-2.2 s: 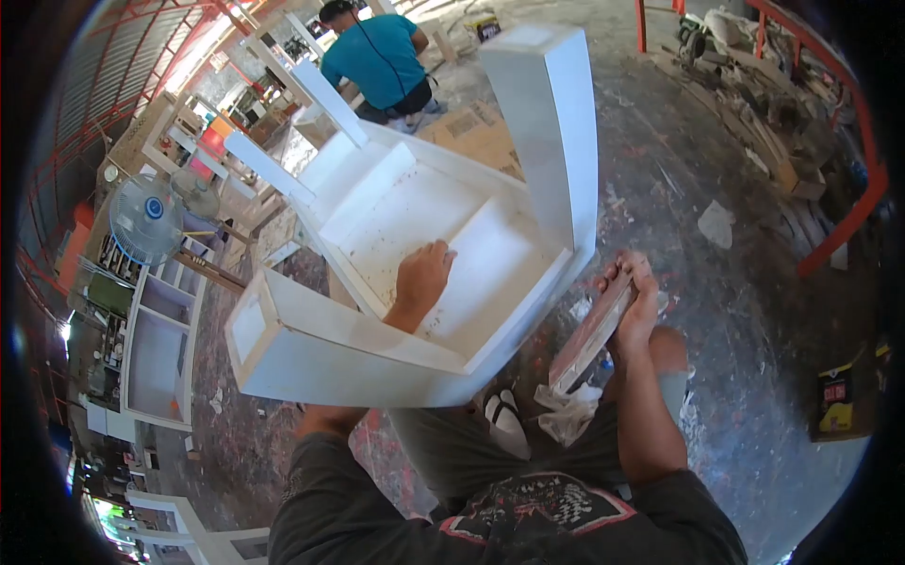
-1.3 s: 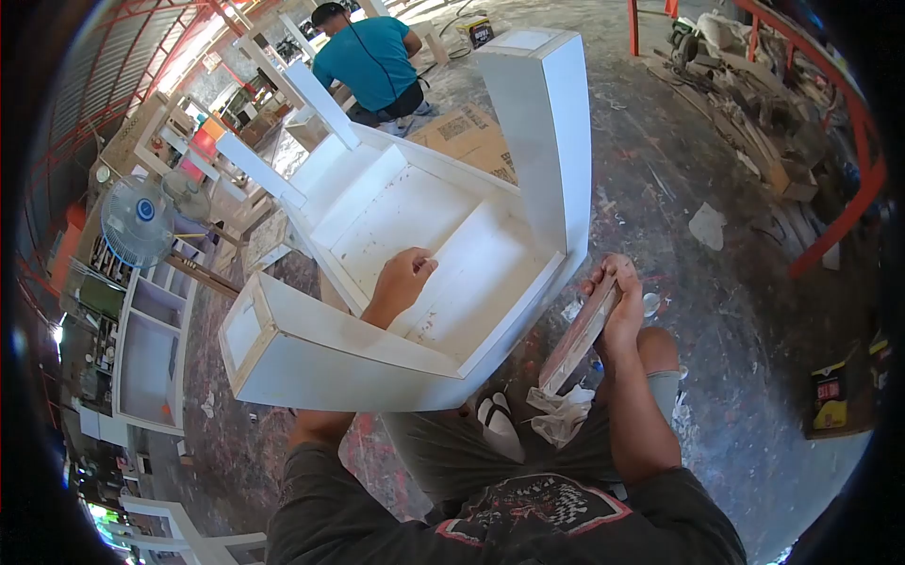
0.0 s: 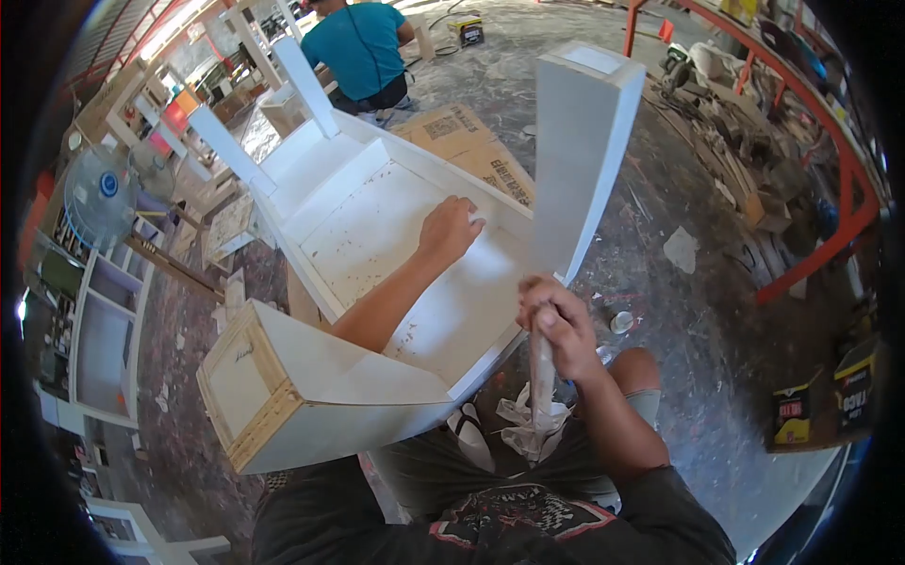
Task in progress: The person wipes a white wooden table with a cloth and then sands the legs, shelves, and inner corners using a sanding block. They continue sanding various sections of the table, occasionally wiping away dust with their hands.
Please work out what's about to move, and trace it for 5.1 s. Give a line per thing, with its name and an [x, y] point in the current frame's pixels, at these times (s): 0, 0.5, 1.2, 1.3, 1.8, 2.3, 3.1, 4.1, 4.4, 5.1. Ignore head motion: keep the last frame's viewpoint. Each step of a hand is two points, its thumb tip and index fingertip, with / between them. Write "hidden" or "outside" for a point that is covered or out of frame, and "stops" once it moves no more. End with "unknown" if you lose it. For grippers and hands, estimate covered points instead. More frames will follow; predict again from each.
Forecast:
wooden sanding block: [543, 360] [448, 193] [467, 216] [451, 186] [476, 225] [479, 230] [466, 209] [451, 213] [436, 207] [441, 223]
left hand: [480, 223]/[468, 213] [458, 252]/[446, 238] [457, 253]/[448, 245] [456, 253]/[447, 244] [459, 253]/[451, 245] [459, 252]/[448, 245] [462, 249]/[451, 242] [433, 237]/[432, 260] [439, 242]/[428, 264] [448, 236]/[434, 256]
right hand: [545, 313]/[531, 312] [406, 166]/[420, 158] [429, 180]/[443, 175] [411, 155]/[424, 149] [440, 193]/[452, 185] [444, 201]/[459, 195] [438, 175]/[451, 167] [426, 184]/[440, 180] [405, 172]/[422, 163] [408, 186]/[425, 179]

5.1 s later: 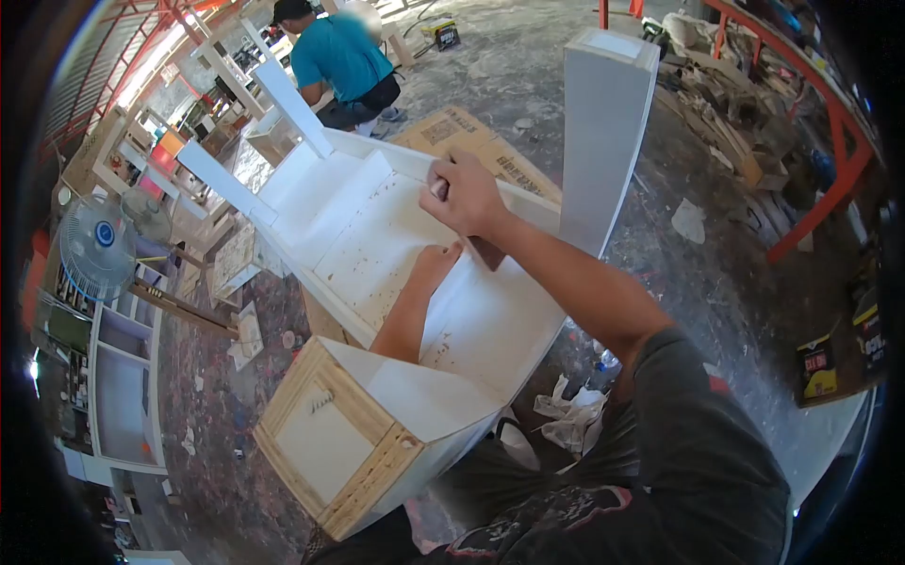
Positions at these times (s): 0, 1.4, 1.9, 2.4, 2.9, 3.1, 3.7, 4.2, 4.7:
wooden sanding block: [465, 226] [483, 246] [480, 213] [495, 206] [498, 216] [591, 281] [643, 303] stops
left hand: [468, 240]/[455, 261] [454, 272]/[451, 287] [445, 278]/[446, 290] [448, 270]/[451, 279] [457, 240]/[461, 249] [474, 253]/[471, 237] [508, 206]/[499, 196] [507, 193]/[500, 195] [491, 228]/[479, 214]
right hand: [426, 193]/[442, 183] [447, 206]/[458, 196] [452, 175]/[464, 169] [467, 168]/[478, 163] [467, 194]/[479, 185] [559, 293]/[581, 275] [696, 253]/[684, 256] stops

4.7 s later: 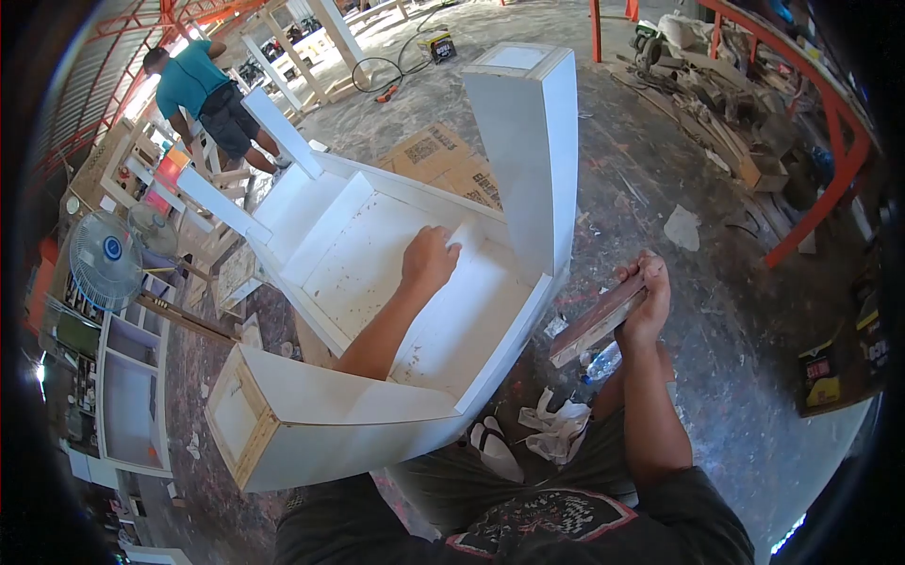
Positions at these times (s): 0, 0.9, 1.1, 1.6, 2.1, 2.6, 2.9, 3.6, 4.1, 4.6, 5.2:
wooden sanding block: [598, 321] [619, 387] [500, 353] [429, 213] [431, 207] [452, 231] [453, 232] [449, 226] [460, 227] [548, 332] [549, 458]
left hand: [457, 247]/[446, 234] [471, 233]/[455, 229] [442, 270]/[428, 263] [434, 287]/[421, 279] [432, 288]/[420, 281] [432, 286]/[420, 278] [433, 288]/[422, 281] [435, 289]/[422, 279] [436, 286]/[426, 276] [476, 220]/[464, 215] [421, 296]/[415, 277]
right hand: [651, 268]/[640, 269] [669, 324]/[640, 293] [475, 338]/[475, 271] [388, 199]/[398, 176] [389, 182]/[401, 165] [417, 204]/[428, 191] [420, 205]/[431, 189] [418, 200]/[426, 181] [428, 203]/[440, 191] [544, 397]/[554, 325] [559, 426]/[551, 411]

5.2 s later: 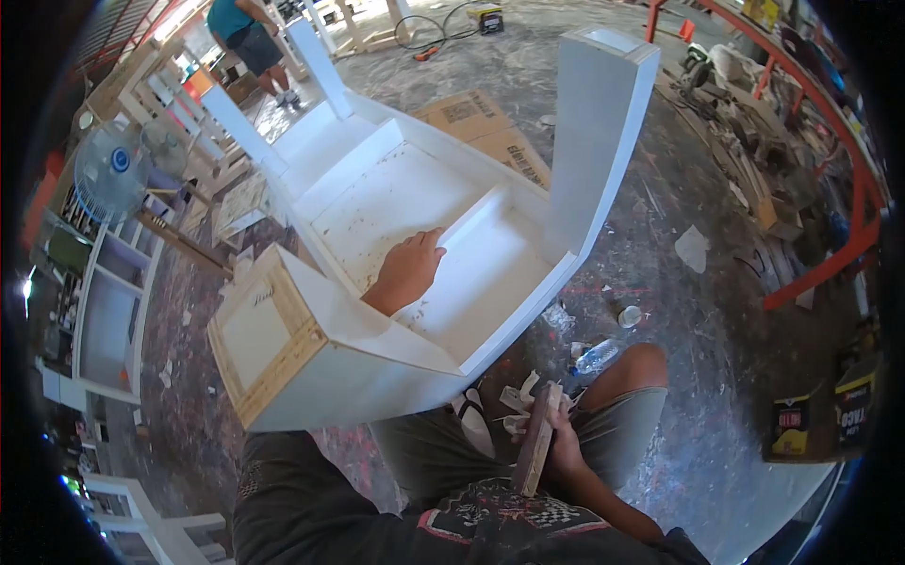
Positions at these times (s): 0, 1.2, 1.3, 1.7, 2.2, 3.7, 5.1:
wooden sanding block: [536, 439] [377, 217] [380, 213] [414, 253] [402, 224] [419, 240] hidden
left hand: [441, 251]/[438, 231] [358, 288]/[357, 304] [355, 286]/[355, 301] [353, 287]/[351, 302] [354, 290]/[352, 305] [353, 289]/[354, 303] [372, 287]/[376, 290]
right hand: [553, 408]/[545, 392] [366, 203]/[356, 163] [367, 197]/[357, 155] [401, 238]/[387, 204] [388, 209]/[397, 168] [408, 226]/[420, 183] [421, 236]/[415, 214]

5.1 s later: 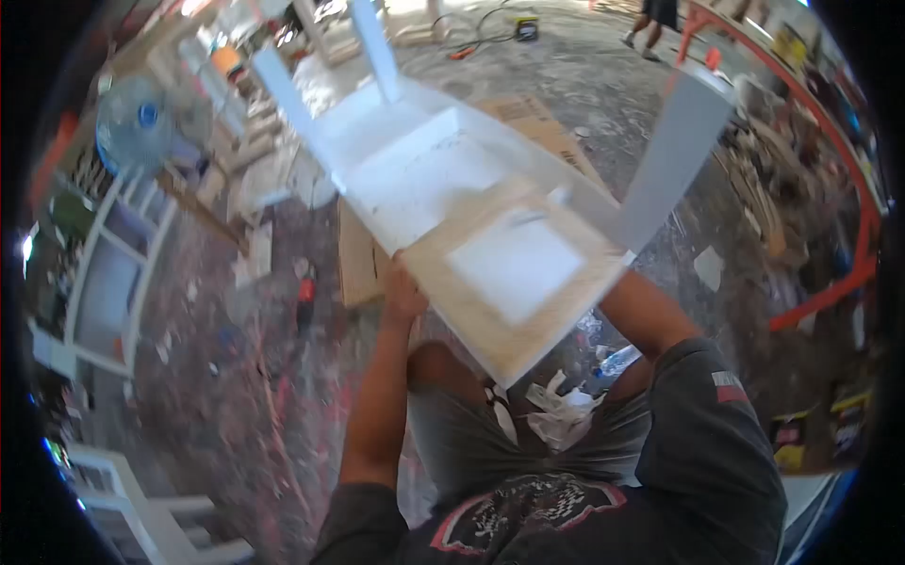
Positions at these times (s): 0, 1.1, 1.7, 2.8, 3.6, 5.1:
wooden sanding block: hidden [675, 289] [674, 292] [667, 289] [667, 289] [670, 266]
left hand: [443, 266]/[444, 270] [509, 244]/[501, 235] [496, 244]/[489, 240] [519, 268]/[516, 260] [528, 226]/[516, 214] [717, 140]/[695, 40]
right hand: [496, 221]/[490, 200] [710, 279]/[705, 254] [708, 275]/[710, 254] [701, 271]/[703, 252] [702, 266]/[699, 250] [687, 241]/[704, 221]

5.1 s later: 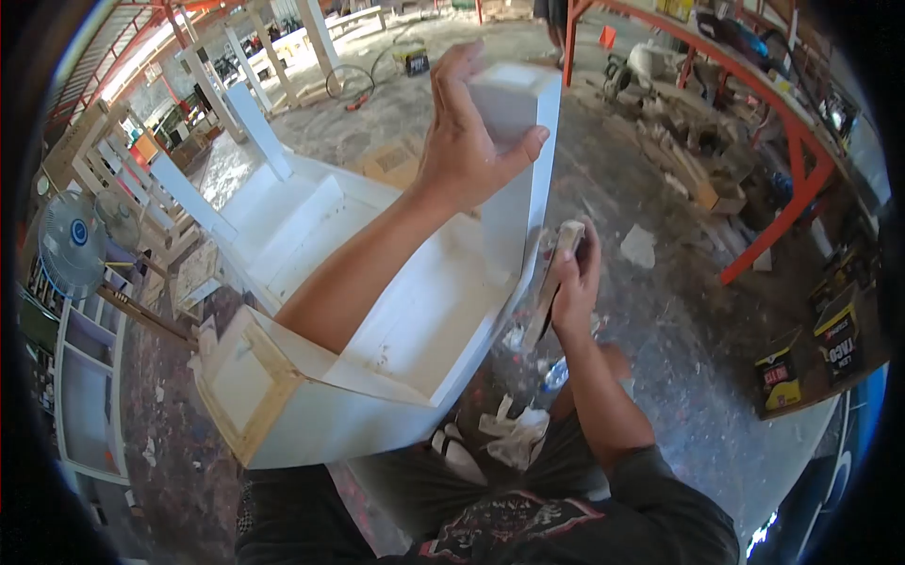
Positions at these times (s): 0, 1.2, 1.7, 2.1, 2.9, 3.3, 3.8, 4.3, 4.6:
wooden sanding block: [553, 282] [546, 130] [538, 150] [538, 229] [531, 61] [529, 268] [550, 72] [536, 270] [517, 300]
left hand: [546, 141]/[476, 42] [484, 62]/[508, 66] [487, 61]/[513, 62] [492, 68]/[518, 70] [479, 63]/[507, 65] [487, 67]/[513, 68] [484, 67]/[512, 72] [479, 61]/[506, 52] [262, 237]/[367, 269]
right hand: [562, 252]/[584, 222] [505, 130]/[591, 77] [499, 162]/[568, 105] [517, 241]/[562, 193] [503, 102]/[540, 4] [523, 291]/[524, 250] [518, 95]/outside [525, 294]/[541, 241] [503, 310]/[524, 282]

